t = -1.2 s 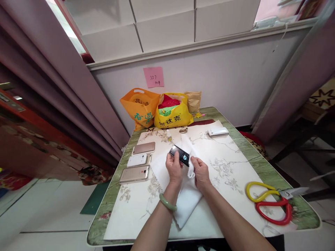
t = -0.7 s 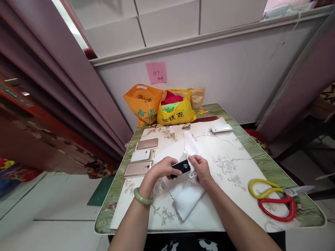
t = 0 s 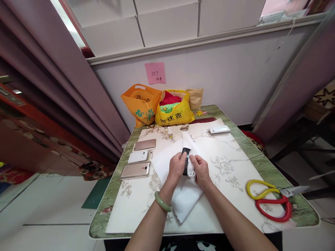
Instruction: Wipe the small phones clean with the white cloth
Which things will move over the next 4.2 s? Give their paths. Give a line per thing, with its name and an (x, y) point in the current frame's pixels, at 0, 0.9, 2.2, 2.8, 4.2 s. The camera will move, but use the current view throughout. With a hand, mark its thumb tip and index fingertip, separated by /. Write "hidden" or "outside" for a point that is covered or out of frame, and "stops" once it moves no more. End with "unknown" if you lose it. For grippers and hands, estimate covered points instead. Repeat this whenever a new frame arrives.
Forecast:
left hand: (186, 153)/(184, 161) (190, 158)/(188, 165) (184, 158)/(185, 164) (184, 154)/(185, 159) (186, 160)/(185, 165)

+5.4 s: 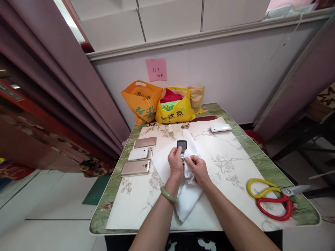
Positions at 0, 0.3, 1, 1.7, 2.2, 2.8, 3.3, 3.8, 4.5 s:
small black keypad phone: (182, 151) (188, 163) (178, 149) (179, 154) (170, 159) (178, 168) (181, 170) (180, 167) (179, 150)
white cloth: (187, 183) (188, 185) (187, 183) (187, 183) (186, 181) (184, 188) (185, 189) (185, 188) (187, 183)
left hand: (181, 148)/(181, 154) (189, 157)/(187, 163) (176, 146)/(177, 152) (182, 155)/(182, 156) (172, 156)/(172, 157) (168, 153)/(180, 159) (178, 156)/(188, 165) (178, 157)/(183, 162) (174, 146)/(178, 152)
right hand: (186, 158)/(188, 163) (195, 153)/(194, 156) (184, 161)/(191, 168) (191, 155)/(191, 162) (201, 153)/(195, 155) (184, 163)/(180, 162) (189, 157)/(190, 155) (188, 157)/(187, 157) (185, 160)/(186, 164)

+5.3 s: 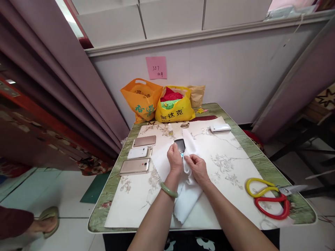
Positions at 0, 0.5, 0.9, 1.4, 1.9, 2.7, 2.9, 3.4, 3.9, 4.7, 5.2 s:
small black keypad phone: (180, 149) (183, 154) (180, 156) (181, 152) (187, 162) (188, 163) (188, 161) (182, 147) (183, 152) (179, 156) (182, 154)
left hand: (175, 144)/(178, 152) (182, 153)/(182, 156) (185, 154)/(187, 162) (185, 150)/(188, 157) (187, 155)/(185, 163) (190, 156)/(186, 164) (188, 154)/(186, 163) (178, 146)/(180, 154) (184, 153)/(183, 157) (180, 152)/(183, 160) (183, 152)/(187, 159)
right hand: (186, 157)/(187, 163) (195, 152)/(195, 158) (192, 153)/(192, 159) (193, 153)/(192, 159) (194, 153)/(193, 157) (196, 151)/(195, 156) (194, 152)/(192, 155) (185, 158)/(189, 164) (195, 152)/(195, 158) (193, 153)/(191, 160) (194, 152)/(192, 160)

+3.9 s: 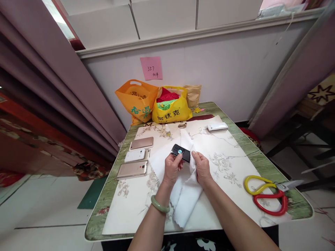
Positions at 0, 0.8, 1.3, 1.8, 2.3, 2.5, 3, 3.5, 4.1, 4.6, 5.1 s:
small black keypad phone: (181, 153) (177, 157) (180, 155) (177, 168) (182, 162) (182, 163) (173, 158) (178, 161) (178, 162) (178, 160) (173, 157)
left hand: (182, 154)/(181, 158) (178, 153)/(181, 162) (181, 153)/(186, 160) (181, 159)/(178, 165) (183, 156)/(180, 163) (181, 156)/(180, 163) (171, 154)/(173, 160) (172, 154)/(177, 161) (172, 154)/(178, 162) (175, 155)/(177, 163) (167, 155)/(171, 160)
right hand: (193, 153)/(193, 158) (191, 154)/(190, 161) (192, 152)/(190, 160) (187, 156)/(191, 165) (189, 154)/(192, 162) (187, 155)/(191, 163) (179, 164)/(182, 169) (180, 151)/(182, 154) (180, 153)/(185, 159) (182, 147)/(184, 156) (177, 166)/(180, 172)

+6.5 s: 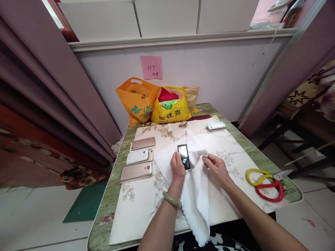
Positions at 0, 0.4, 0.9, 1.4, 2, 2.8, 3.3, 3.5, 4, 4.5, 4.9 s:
small black keypad phone: (184, 157) (185, 157) (185, 157) (187, 158) (187, 157) (187, 158) (193, 153) (195, 154) (196, 153) (197, 156) (197, 156)
white cloth: (195, 181) (205, 168) (203, 172) (198, 179) (197, 178) (197, 177) (199, 168) (200, 168) (202, 174) (203, 175) (203, 176)
left hand: (178, 152)/(180, 159) (180, 152)/(180, 161) (179, 152)/(181, 159) (182, 153)/(183, 160) (182, 152)/(184, 160) (183, 152)/(186, 155) (191, 146)/(190, 155) (193, 146)/(193, 155) (202, 153)/(199, 157) (200, 159)/(199, 162) (201, 159)/(199, 163)
right hand: (205, 157)/(203, 161) (236, 153)/(235, 149) (248, 161)/(247, 157) (195, 157)/(192, 153) (198, 155)/(196, 155) (190, 151)/(193, 150) (197, 143)/(198, 151) (196, 144)/(198, 150) (204, 141)/(202, 151) (202, 142)/(204, 153) (203, 141)/(205, 153)

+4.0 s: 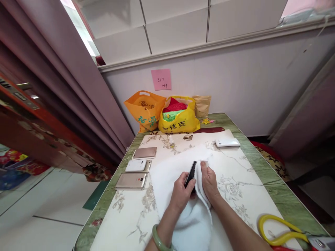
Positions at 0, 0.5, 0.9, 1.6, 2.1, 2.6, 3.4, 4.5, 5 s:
small black keypad phone: (191, 176) (191, 180) (192, 181) (183, 171) (189, 179) (188, 182) (188, 183) (180, 170) (180, 173)
white cloth: (194, 204) (195, 206) (194, 208) (192, 201) (192, 209) (189, 211) stops
left hand: (195, 179)/(194, 181) (194, 185)/(193, 188) (195, 186)/(193, 189) (183, 175)/(184, 177) (186, 180)/(186, 190) (189, 181)/(190, 184) (190, 182)/(191, 185) (183, 175)/(183, 181) (181, 175)/(182, 179)
right hand: (202, 163)/(201, 174) (200, 164)/(202, 177) (201, 163)/(203, 178) (206, 163)/(206, 177) (192, 171)/(193, 178) (192, 171)/(195, 181) (194, 171)/(197, 182) (191, 172)/(195, 183) (197, 168)/(196, 178)

